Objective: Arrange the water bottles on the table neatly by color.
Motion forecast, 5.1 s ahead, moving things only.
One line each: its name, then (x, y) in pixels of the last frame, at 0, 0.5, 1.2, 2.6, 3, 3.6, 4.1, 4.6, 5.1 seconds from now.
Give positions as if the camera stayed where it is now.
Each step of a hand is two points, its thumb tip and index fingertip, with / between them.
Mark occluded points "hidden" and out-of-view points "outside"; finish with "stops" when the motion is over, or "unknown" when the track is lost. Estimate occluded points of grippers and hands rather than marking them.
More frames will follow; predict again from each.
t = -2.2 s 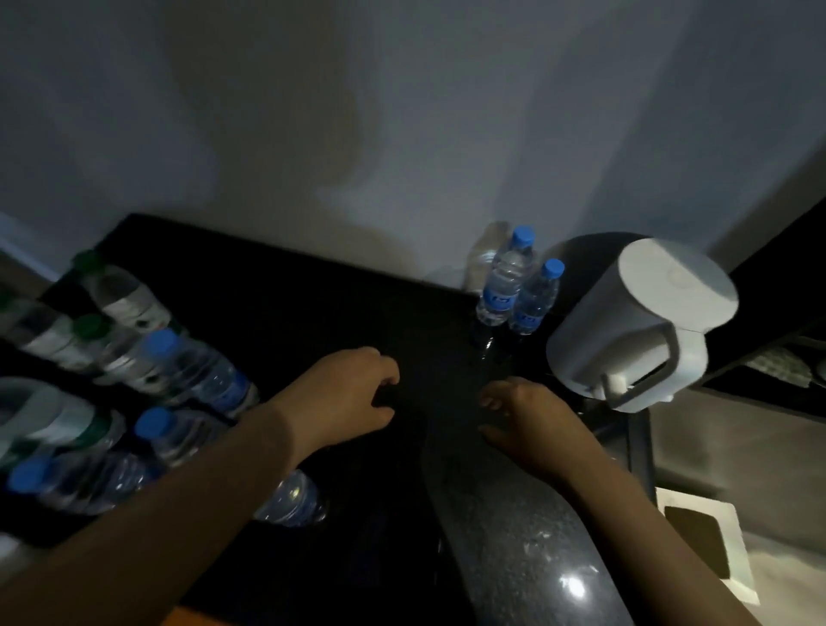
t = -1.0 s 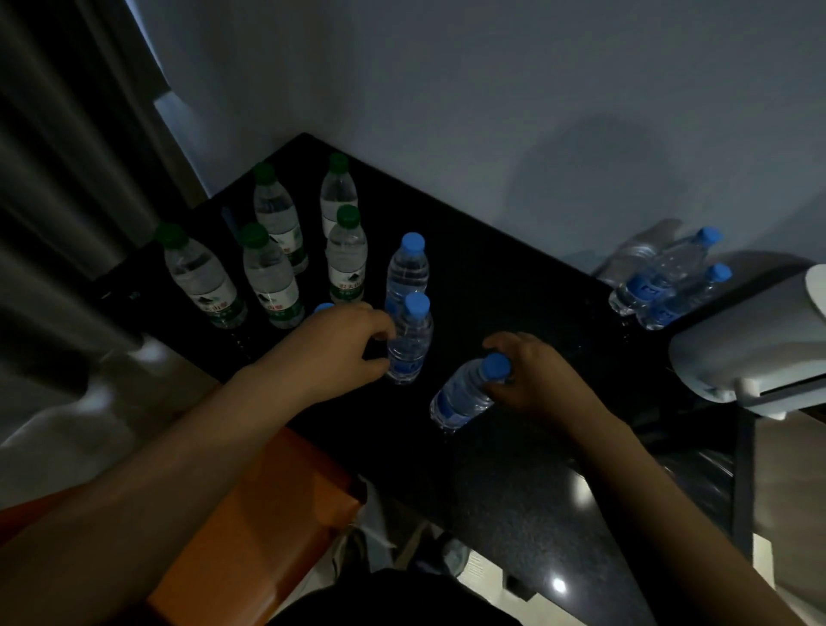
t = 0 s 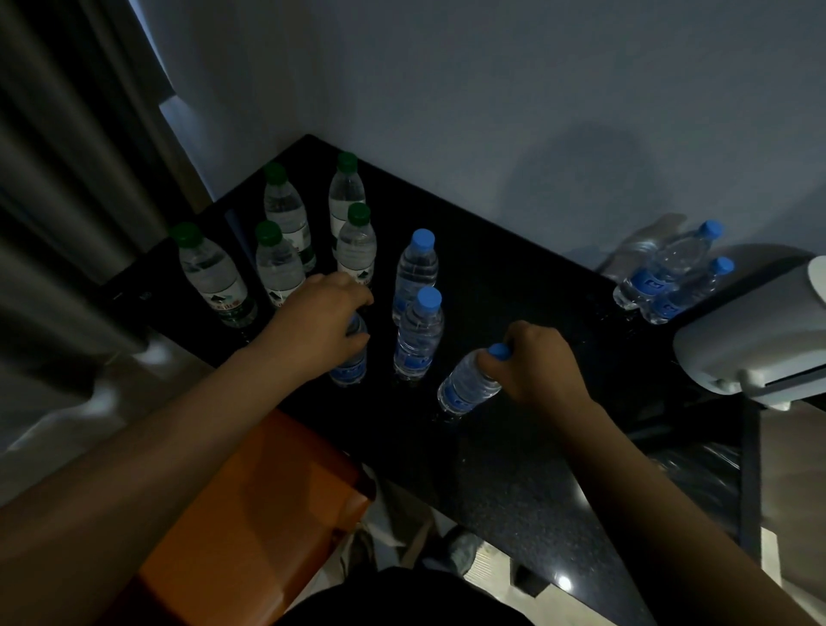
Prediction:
blue-capped water bottle: (470, 381) (471, 382) (524, 407) (649, 263) (641, 245) (625, 245) stops
blue-capped water bottle: (348, 355) (347, 350) (411, 406) (585, 255) (571, 241) (569, 240) (563, 243) (562, 240) (588, 232)
left hand: (368, 334)/(371, 295) (354, 327)/(358, 307) (431, 382)/(447, 363) (628, 219)/(645, 207) (612, 203)/(624, 196) (608, 202)/(621, 195) (600, 203)/(613, 196) (605, 199)/(615, 191) (625, 195)/(637, 190)
right hand: (479, 352)/(498, 348) (481, 367)/(489, 342) (543, 382)/(549, 358) (695, 219)/(704, 216) (674, 200)/(685, 195) (657, 203)/(666, 200) (658, 207)/(670, 204) (659, 213)/(669, 205) (670, 233)/(674, 221)

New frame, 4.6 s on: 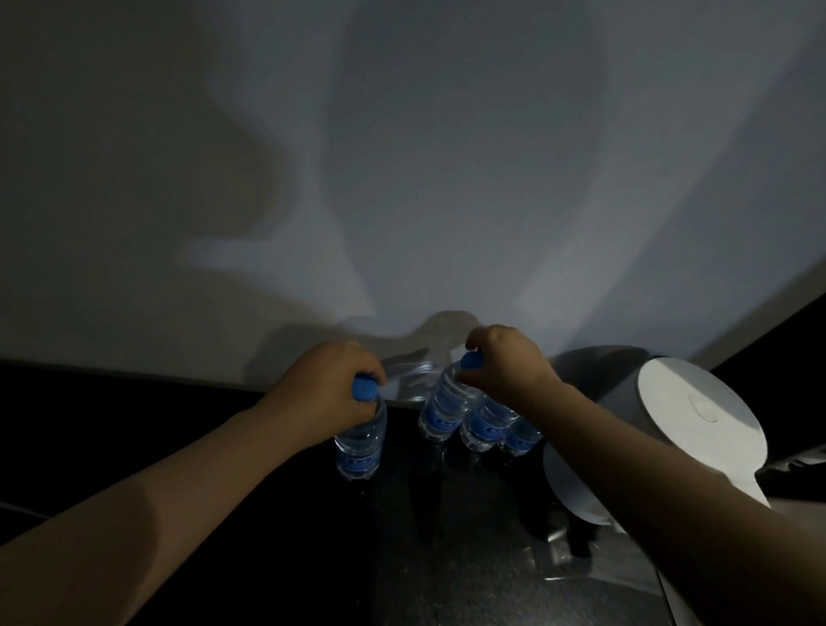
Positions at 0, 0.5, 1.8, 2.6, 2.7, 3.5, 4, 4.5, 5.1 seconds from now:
blue-capped water bottle: (360, 432) (392, 399) (402, 391) (409, 392) (398, 401) stops
left hand: (375, 402)/(388, 380) (404, 375)/(417, 359) (418, 360)/(427, 347) (409, 390)/(417, 362) (407, 425)/(416, 398) outside outside outside outside
right hand: (460, 367)/(468, 346) (476, 423)/(476, 398) (481, 488)/(482, 468) (486, 498)/(485, 474) (490, 507)/(488, 482) outside outside outside outside

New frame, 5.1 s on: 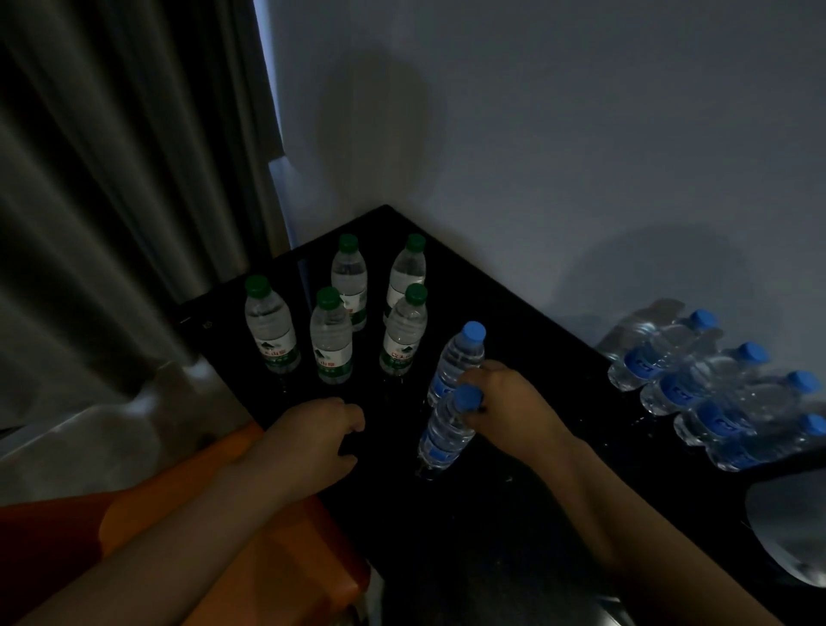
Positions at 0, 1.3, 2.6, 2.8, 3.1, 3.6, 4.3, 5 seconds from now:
blue-capped water bottle: (448, 430) (579, 442) (638, 358) (628, 338) (623, 326) stops
blue-capped water bottle: (456, 361) (458, 371) (542, 344) (547, 330) (548, 317) (560, 310) (558, 315) (570, 311)
left hand: (364, 448)/(373, 417) (485, 353)/(479, 329) (578, 315)/(589, 301) (579, 300)/(587, 288) (578, 288)/(588, 279) (591, 282)/(598, 272) (590, 287)/(597, 276) (598, 286)/(604, 277)
right hand: (463, 412)/(454, 388) (612, 421)/(626, 418) (668, 321)/(684, 321) (657, 303)/(671, 305) (650, 291)/(662, 293) (649, 293)/(663, 297) (647, 292)/(662, 290) (645, 344)/(650, 335)

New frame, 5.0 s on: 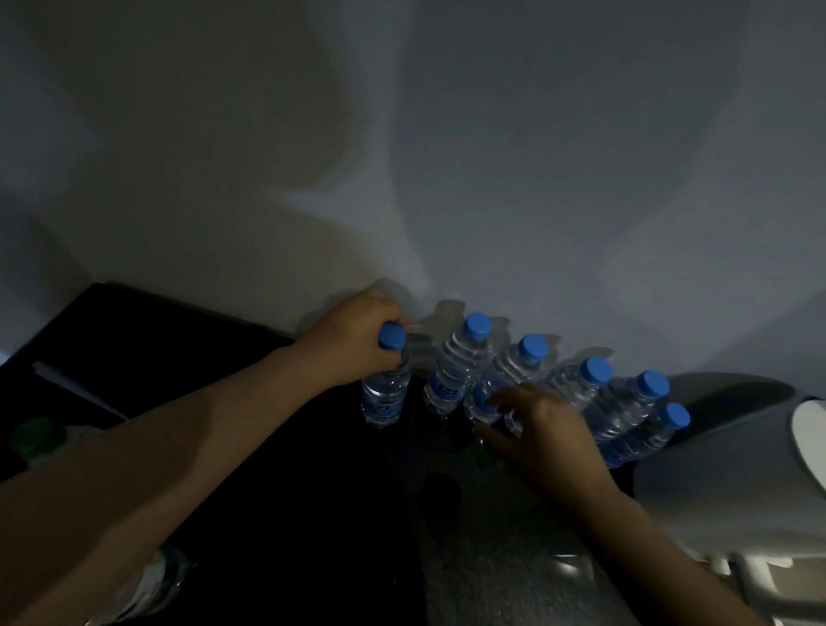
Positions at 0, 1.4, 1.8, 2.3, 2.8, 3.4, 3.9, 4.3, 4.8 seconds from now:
blue-capped water bottle: (386, 378) (408, 352) stops
green-capped water bottle: (146, 587) (146, 587) (146, 587) (146, 587) (146, 587) (146, 587) (146, 587) (146, 587) (109, 584)
left hand: (395, 358)/(399, 339) (417, 330)/(424, 303) (403, 363)/(408, 312) (418, 529)/(415, 471) outside outside outside outside outside
right hand: (478, 426)/(482, 400) (476, 467)/(482, 445) (482, 481)/(484, 455) (519, 578)/(511, 540) outside outside outside outside outside

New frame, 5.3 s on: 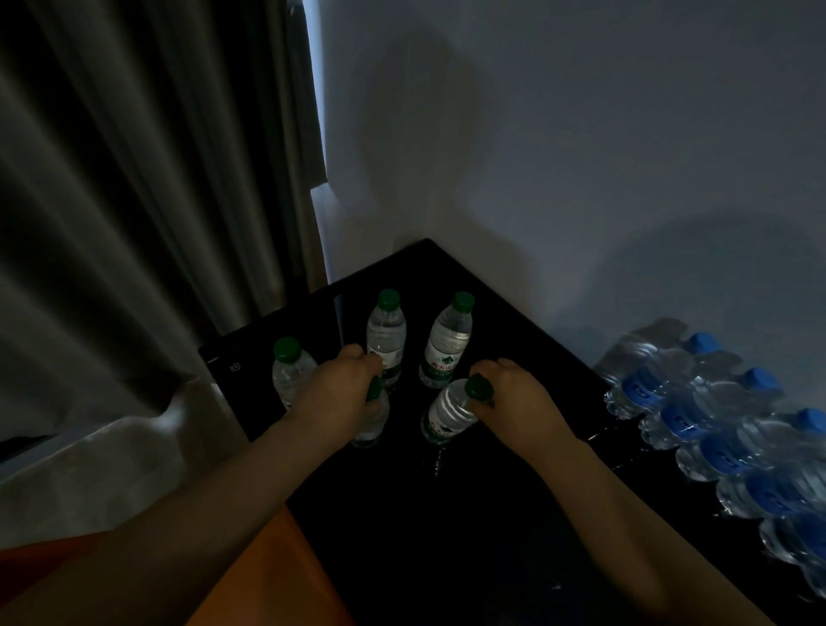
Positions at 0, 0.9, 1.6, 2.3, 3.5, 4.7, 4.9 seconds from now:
green-capped water bottle: (453, 409) (510, 433) (577, 364) (618, 342) (621, 352) stops
green-capped water bottle: (370, 412) (405, 437) (498, 393) (541, 367) (560, 356) (591, 316) (592, 318)
left hand: (380, 399)/(376, 374) (429, 412)/(423, 396) (525, 368)/(523, 355) (567, 349)/(567, 336) (578, 341)/(579, 330) (608, 303)/(604, 290) (610, 301)/(600, 290)
right hand: (472, 398)/(473, 382) (535, 407)/(531, 388) (612, 332)/(610, 321) (651, 309)/(649, 297) (647, 325)/(654, 319) (659, 389)/(660, 373) (656, 391)/(658, 375)

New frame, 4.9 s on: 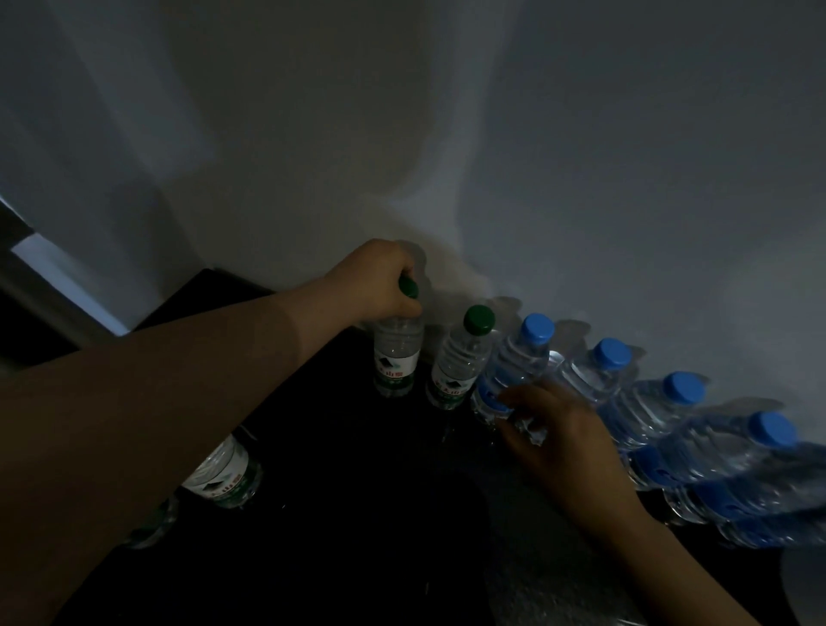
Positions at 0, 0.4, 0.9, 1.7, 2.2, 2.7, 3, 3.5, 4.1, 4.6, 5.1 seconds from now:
green-capped water bottle: (399, 339) (412, 337) (410, 338) (375, 359) stops
green-capped water bottle: (221, 471) (221, 471) (221, 471) (221, 471) (186, 468) (196, 470) (213, 479) (262, 420) (339, 336) (363, 329) (360, 326)
green-capped water bottle: outside outside outside outside outside outside outside outside (126, 479) (184, 441) (199, 419)
left hand: (415, 306)/(399, 294) (426, 309)/(416, 292) (415, 303)/(408, 280) outside outside outside outside outside (146, 447)/(164, 404) (198, 417)/(215, 378) (213, 392)/(226, 356)
right hand: (496, 428)/(493, 401) (496, 426)/(494, 399) (488, 432)/(485, 397) (241, 491)/(237, 444) (129, 459)/(139, 393) (146, 455)/(155, 433) (170, 467)/(193, 454) (217, 380)/(238, 364) (325, 294)/(332, 283) (351, 293)/(361, 282) (355, 287)/(367, 270)

